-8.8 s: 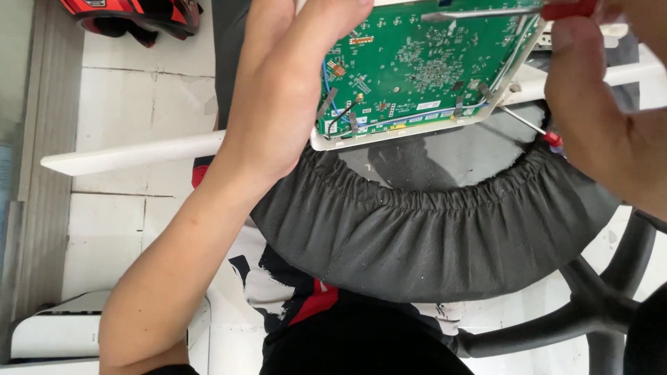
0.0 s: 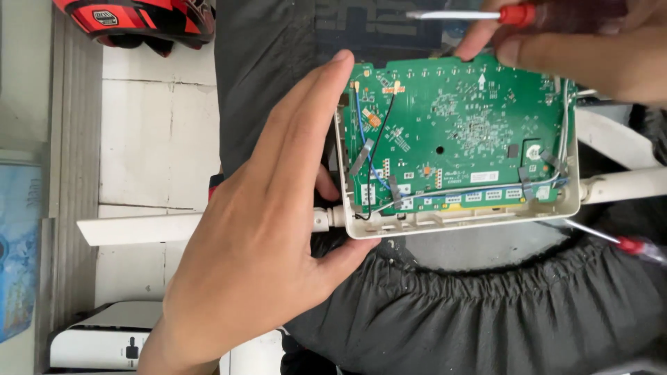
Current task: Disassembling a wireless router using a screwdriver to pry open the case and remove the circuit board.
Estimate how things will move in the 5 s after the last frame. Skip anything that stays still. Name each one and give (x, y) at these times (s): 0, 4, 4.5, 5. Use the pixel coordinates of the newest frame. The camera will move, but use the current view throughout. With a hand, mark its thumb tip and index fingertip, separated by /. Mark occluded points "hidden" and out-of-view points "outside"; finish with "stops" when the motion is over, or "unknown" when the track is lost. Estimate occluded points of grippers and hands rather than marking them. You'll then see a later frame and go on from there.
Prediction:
open white router with green circuit board: (456, 141) (430, 137) (446, 133) (461, 167)
left hand: (376, 235)/(346, 65) (409, 220)/(400, 13) (357, 230)/(350, 49) (351, 240)/(347, 68)

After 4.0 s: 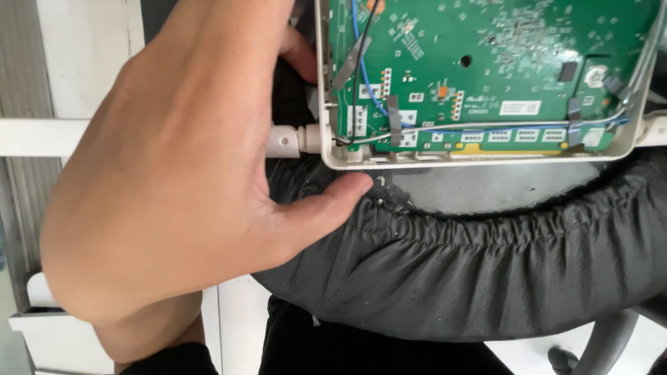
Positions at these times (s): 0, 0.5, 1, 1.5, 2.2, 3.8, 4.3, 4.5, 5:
open white router with green circuit board: (479, 63) (507, 57) (551, 110) (652, 200) (606, 225) (563, 140) (577, 103) (593, 209) (521, 95)
left hand: (425, 188)/outside (354, 198)/outside unknown

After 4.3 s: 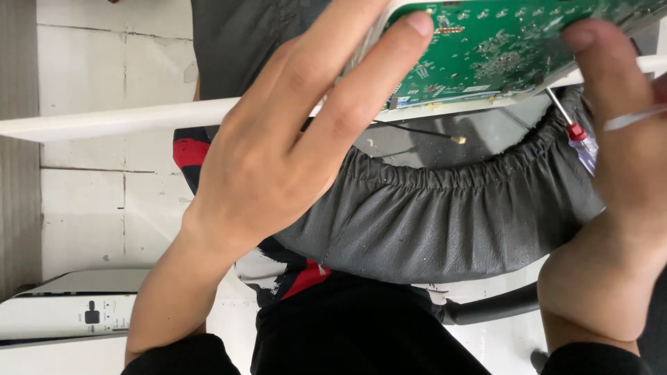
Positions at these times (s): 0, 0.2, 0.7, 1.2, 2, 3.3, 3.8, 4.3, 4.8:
open white router with green circuit board: (495, 44) (494, 42) (463, 45) (466, 45) (468, 42) (465, 45) (466, 49) (476, 39) (489, 6)
flathead screwdriver with red and clear handle: (641, 116) (650, 97) outside (652, 43) (638, 54) (621, 54) (623, 37) (647, 106) (624, 140)
left hand: (389, 60)/(415, 35) (359, 50)/(406, 25) (326, 72)/(387, 19) (392, 99)/outside (404, 32)/outside (398, 24)/(348, 24) (399, 27)/(354, 15) (374, 22)/outside (416, 90)/outside

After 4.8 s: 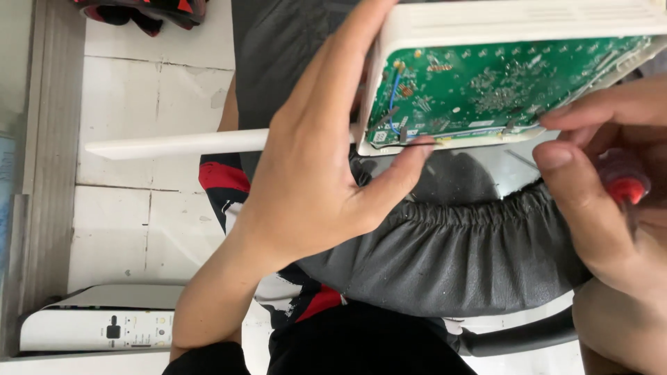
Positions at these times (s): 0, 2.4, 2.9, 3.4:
open white router with green circuit board: (490, 78) (441, 31) (449, 32) (446, 41)
left hand: (426, 141)/(383, 1) (369, 88)/(367, 5) (362, 93)/outside (364, 97)/outside

